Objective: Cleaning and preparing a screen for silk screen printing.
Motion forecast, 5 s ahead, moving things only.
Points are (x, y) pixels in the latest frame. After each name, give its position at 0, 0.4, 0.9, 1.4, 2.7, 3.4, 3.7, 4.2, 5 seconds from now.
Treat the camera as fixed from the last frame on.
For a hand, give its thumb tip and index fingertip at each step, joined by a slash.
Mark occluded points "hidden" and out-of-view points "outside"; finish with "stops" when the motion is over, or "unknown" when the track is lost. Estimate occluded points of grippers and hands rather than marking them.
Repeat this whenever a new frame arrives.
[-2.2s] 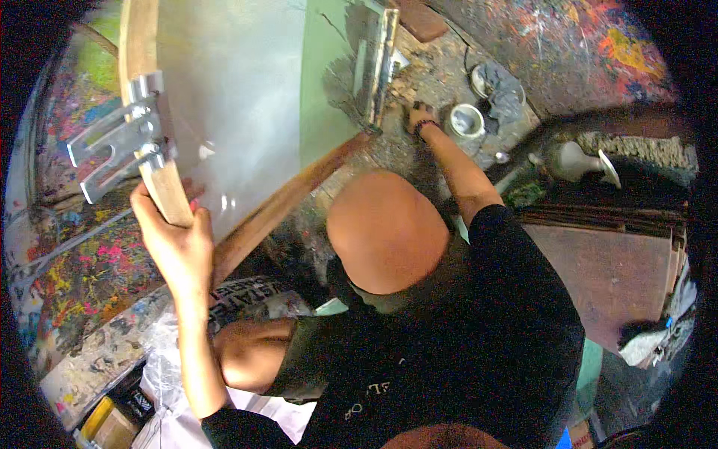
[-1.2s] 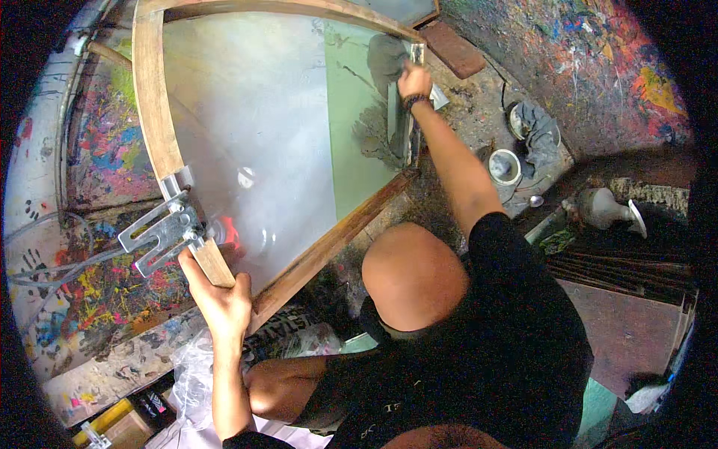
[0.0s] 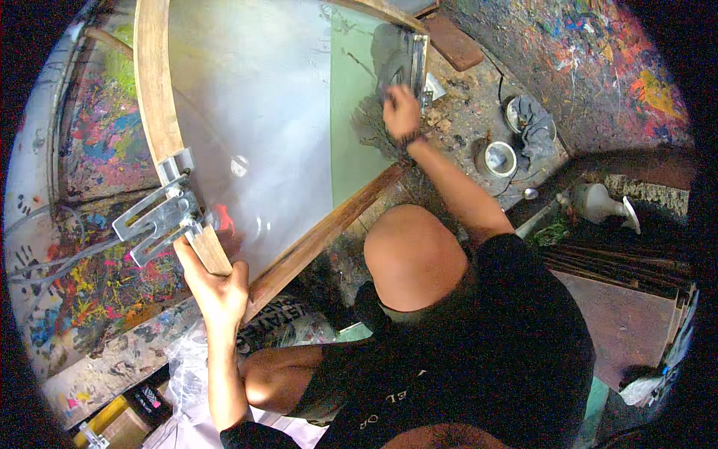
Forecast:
small dark ink-covered scraper: (389, 94) (393, 92) (395, 103) (399, 115) (405, 67) (382, 108) (384, 109) (394, 98) (402, 137)
right hand: (392, 101)/(389, 93) (393, 88)/(393, 79) (394, 107)/(394, 98) (400, 120)/(401, 109) (403, 75)/(407, 66) (388, 116)/(390, 108) (387, 115)/(389, 109) (391, 104)/(395, 94) (401, 142)/(402, 135)

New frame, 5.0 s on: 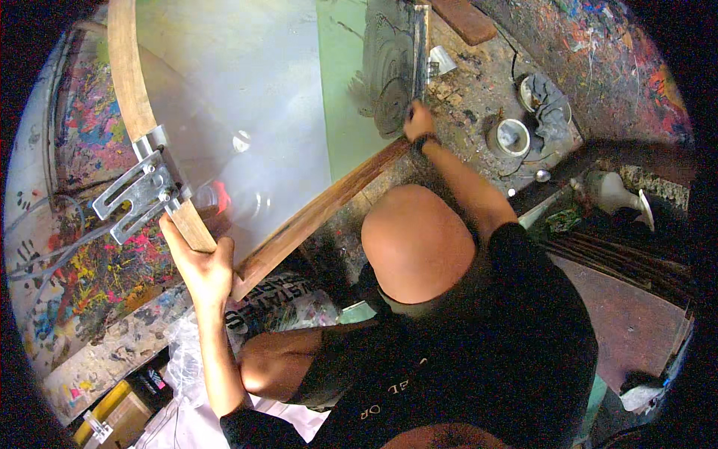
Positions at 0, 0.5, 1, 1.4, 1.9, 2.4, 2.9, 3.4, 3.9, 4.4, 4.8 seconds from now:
small dark ink-covered scraper: (409, 110) (409, 78) (397, 69) (408, 39) (411, 101) (410, 98) (393, 77) (409, 116) (400, 98) (368, 97) (363, 94)
right hand: (409, 115)/(410, 108) (406, 80)/(410, 70) (397, 75)/(399, 68) (404, 46)/(408, 38) (411, 104)/(412, 100) (408, 100)/(410, 93) (394, 79)/(396, 72) (406, 118)/(408, 112) (400, 106)/(403, 96) (376, 105)/(373, 97) (364, 101)/(363, 88)

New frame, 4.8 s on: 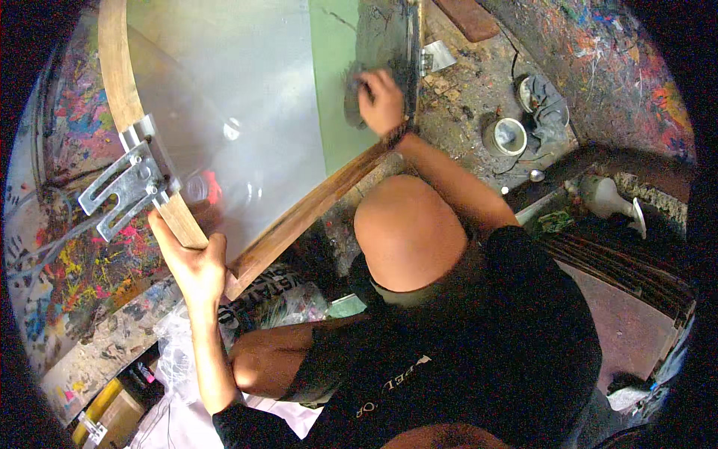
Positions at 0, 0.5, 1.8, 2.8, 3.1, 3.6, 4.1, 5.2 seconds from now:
wooden silk screen frame with metal clamp: (265, 101) (263, 101) (283, 110) (268, 107) (269, 70) (281, 14) outside (298, 26)
small dark ink-covered scraper: (361, 85) (407, 57) (411, 89) outside (524, 23) (570, 69) (558, 89) hidden
left hand: (210, 235)/(171, 198) (210, 237)/(169, 201) (206, 212)/(172, 185) (184, 158)/(152, 125) (185, 82)/(165, 59) (174, 18)/outside outside (169, 133)/(156, 113)
right hand: (362, 91)/(361, 78) (404, 62)/(407, 55) (407, 90)/(410, 84) outside (536, 40)/(536, 16) (579, 84)/(582, 66) (567, 100)/(567, 76) (446, 97)/(448, 80)

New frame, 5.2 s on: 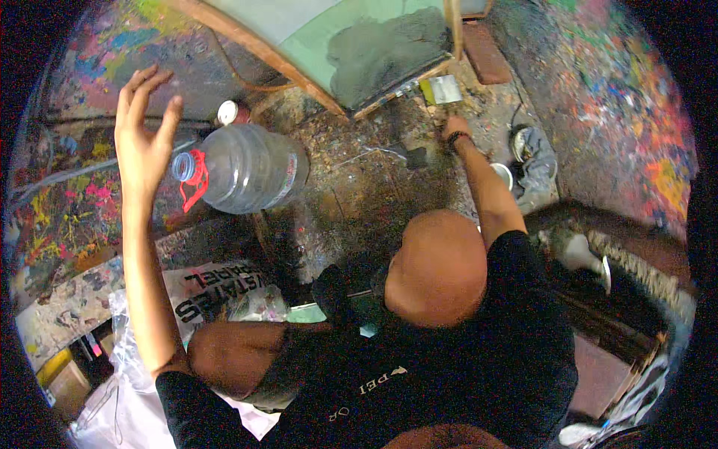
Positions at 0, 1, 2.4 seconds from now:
gray and yellow plastic card: (441, 90) (422, 121) (383, 127)
left hand: (176, 100)/(169, 75) (391, 220)/(384, 194) (396, 108)/(385, 102)
right hand: (443, 130)/(449, 114) (421, 138)/(434, 133) (418, 82)/(395, 64)

